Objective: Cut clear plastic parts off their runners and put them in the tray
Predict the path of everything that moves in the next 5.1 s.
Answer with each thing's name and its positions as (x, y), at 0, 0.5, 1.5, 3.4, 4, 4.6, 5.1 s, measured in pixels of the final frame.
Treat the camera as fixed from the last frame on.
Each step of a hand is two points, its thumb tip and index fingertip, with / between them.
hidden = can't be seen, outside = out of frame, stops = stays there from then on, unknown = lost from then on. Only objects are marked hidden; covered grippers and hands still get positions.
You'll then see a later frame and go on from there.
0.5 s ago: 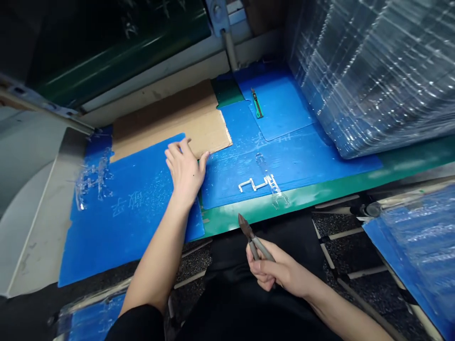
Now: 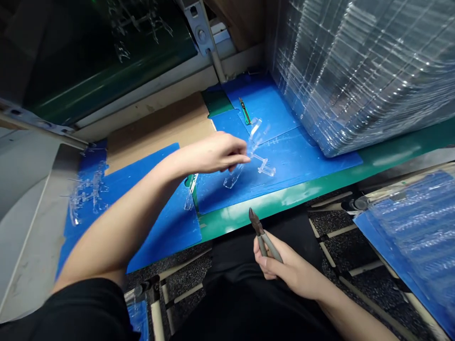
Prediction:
grey-handled cutting pliers: (262, 234) (240, 229) (250, 212) (229, 141) stops
green utility knife: (245, 112) (245, 112) (245, 112) hidden (240, 230) (252, 227) (253, 226)
clear plastic forked part: (244, 154) (215, 202) (227, 193) (161, 221) (186, 215) (135, 221) (187, 230)
clear zigzag plastic runner: (263, 165) (239, 198) (235, 184) hidden hidden hidden hidden
left hand: (255, 174)/(244, 174) (219, 204)/(216, 216) (236, 192)/(224, 203) (161, 200)/(166, 224) (161, 201)/(175, 196) (133, 218)/(158, 208) (207, 236)/(209, 228)
right hand: (256, 260)/(260, 262) (232, 247)/(237, 247) (244, 229)/(248, 228) unknown

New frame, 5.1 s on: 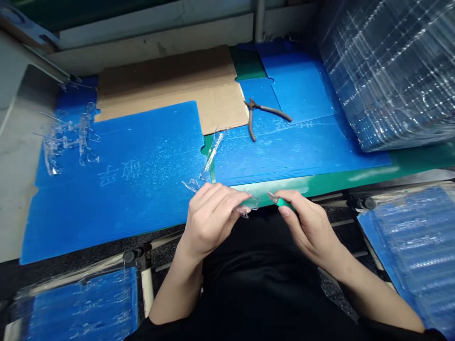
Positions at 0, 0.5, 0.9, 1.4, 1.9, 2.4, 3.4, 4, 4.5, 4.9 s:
green utility knife: (286, 206) (282, 216) (291, 199) (291, 220) (294, 230) (301, 229) (326, 212) (313, 227) (361, 221) (353, 216)
clear plastic forked part: (224, 197) (227, 200) (235, 202) (256, 218) (265, 226) (270, 226) (260, 194) (246, 184) (274, 189) (264, 207)
left hand: (248, 207)/(251, 199) (250, 211)/(252, 203) (258, 216)/(257, 209) (249, 225)/(262, 223) (260, 229)/(267, 232) (266, 227)/(269, 234) (252, 176)/(247, 158) (232, 163)/(219, 155) (270, 207)/(246, 174) (283, 223)/(282, 221)
right hand: (280, 208)/(269, 196) (280, 221)/(266, 203) (286, 202)/(274, 193) (285, 226)/(269, 211) (290, 234)/(274, 208) (296, 235)/(279, 208) (291, 209)/(285, 196) (286, 222)/(276, 218) (314, 209)/(313, 208) (307, 226)/(306, 203)

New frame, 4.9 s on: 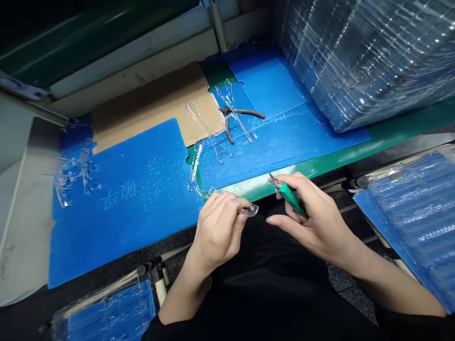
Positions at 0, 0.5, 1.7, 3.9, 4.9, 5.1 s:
green utility knife: (289, 195) (274, 222) (289, 208) (325, 181) (244, 215) (247, 214)
clear plastic forked part: (196, 166) (196, 166) (196, 166) (187, 181) (199, 219) (202, 220)
clear plastic forked part: (231, 202) (223, 205) (264, 210) hidden hidden hidden
left hand: (247, 213)/(251, 212) (243, 218)/(239, 212) (307, 283)/(292, 270) (192, 183)/(190, 176) (206, 218)/(208, 216) (210, 221)/(210, 218)
right hand: (270, 213)/(265, 192) (277, 228)/(264, 213) (276, 211)/(274, 206) (321, 184)/(319, 181) (243, 220)/(233, 207) (246, 220)/(239, 209)

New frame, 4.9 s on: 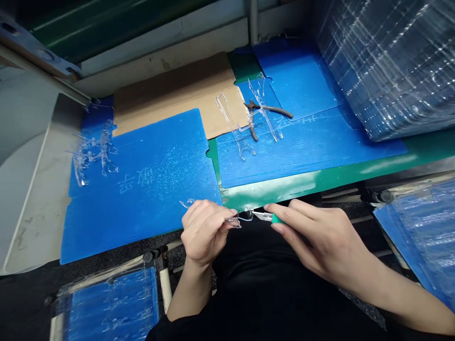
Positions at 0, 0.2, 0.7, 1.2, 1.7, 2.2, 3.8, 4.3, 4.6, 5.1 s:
green utility knife: (277, 219) (280, 218) (288, 209) (272, 219) (277, 231) (277, 227) hidden hidden (262, 182) (295, 138)
clear plastic forked part: (224, 216) (228, 217) (239, 220) (252, 224) (261, 226) (262, 226) outside hidden hidden hidden
left hand: (236, 217)/(237, 215) (240, 221)/(239, 218) (244, 224)/(244, 220) (239, 226)/(256, 233) (250, 228)/(260, 238) (251, 228)/(263, 237) outside outside unknown
right hand: (276, 224)/(265, 209) (280, 225)/(270, 211) (286, 211)/(272, 203) (277, 225)/(262, 212) (286, 234)/(269, 221) (287, 233)/(274, 232) unknown

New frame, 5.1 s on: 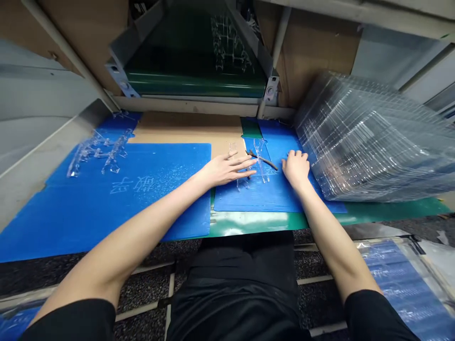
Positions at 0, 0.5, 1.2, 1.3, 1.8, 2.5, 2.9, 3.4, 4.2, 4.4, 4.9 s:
grey-handled cutting pliers: (259, 159) (255, 159) (230, 233) (230, 232) (227, 235) (230, 234) (233, 233) (234, 228) (259, 244) (269, 254) (267, 227)
green utility knife: (278, 184) (296, 166) stops
clear plastic forked part: (240, 165) (180, 163) (208, 202) (210, 204) (209, 210) (214, 210) (217, 210) (221, 211) (212, 193) stops
clear plastic forked part: (262, 161) (216, 157) (250, 184) (254, 190) (254, 196) (257, 197) (260, 198) (263, 201) (259, 203) (258, 207) (250, 190)
clear zigzag plastic runner: hidden (206, 164) (229, 197) (232, 201) (232, 208) (237, 208) (239, 210) (241, 205) (245, 202) (244, 202) (269, 192)
left hand: (238, 171)/(254, 174) (192, 165)/(206, 162) (198, 186)/(221, 192) (200, 189)/(223, 196) (199, 196)/(223, 204) (205, 195)/(228, 203) (208, 194)/(230, 204) (215, 191)/(234, 198) (240, 177)/(235, 171) (263, 193)/(265, 188) (264, 189)/(249, 200)
right hand: (280, 160)/(286, 155) (251, 168)/(258, 161) (224, 250)/(226, 251) (225, 248)/(228, 251) (224, 252)/(227, 256) (227, 250)/(229, 256) (230, 251)/(230, 255) (230, 242)/(231, 250) (256, 261)/(256, 268) (269, 277)/(267, 283) (259, 246)/(257, 244)

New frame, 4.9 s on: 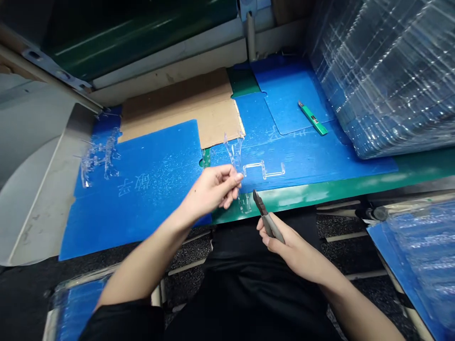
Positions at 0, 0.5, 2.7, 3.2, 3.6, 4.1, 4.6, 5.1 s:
grey-handled cutting pliers: (266, 216) (246, 225) (258, 117) (258, 123) stops
green utility knife: (313, 119) (313, 119) (313, 119) (310, 115) (277, 206) (266, 211) (274, 211) (268, 218)
clear plastic forked part: (238, 172) (228, 195) (244, 178) (250, 166) (236, 177) (238, 186) (202, 178) (221, 207)
clear zigzag plastic runner: (264, 170) (251, 191) hidden hidden hidden hidden hidden hidden
left hand: (249, 171)/(235, 187) (227, 197)/(225, 212) (90, 171)/(97, 175) (251, 167)/(243, 177) (230, 167)/(222, 179) (233, 171)/(228, 185) (191, 179)/(204, 176) (233, 218)/(233, 211)
right hand: (260, 236)/(259, 233) (250, 248)/(245, 242) (256, 128)/(266, 118) (310, 115)/(311, 111) (245, 216)/(245, 214) (235, 218)/(240, 223) (266, 206)/(257, 195) (262, 222)/(247, 211)

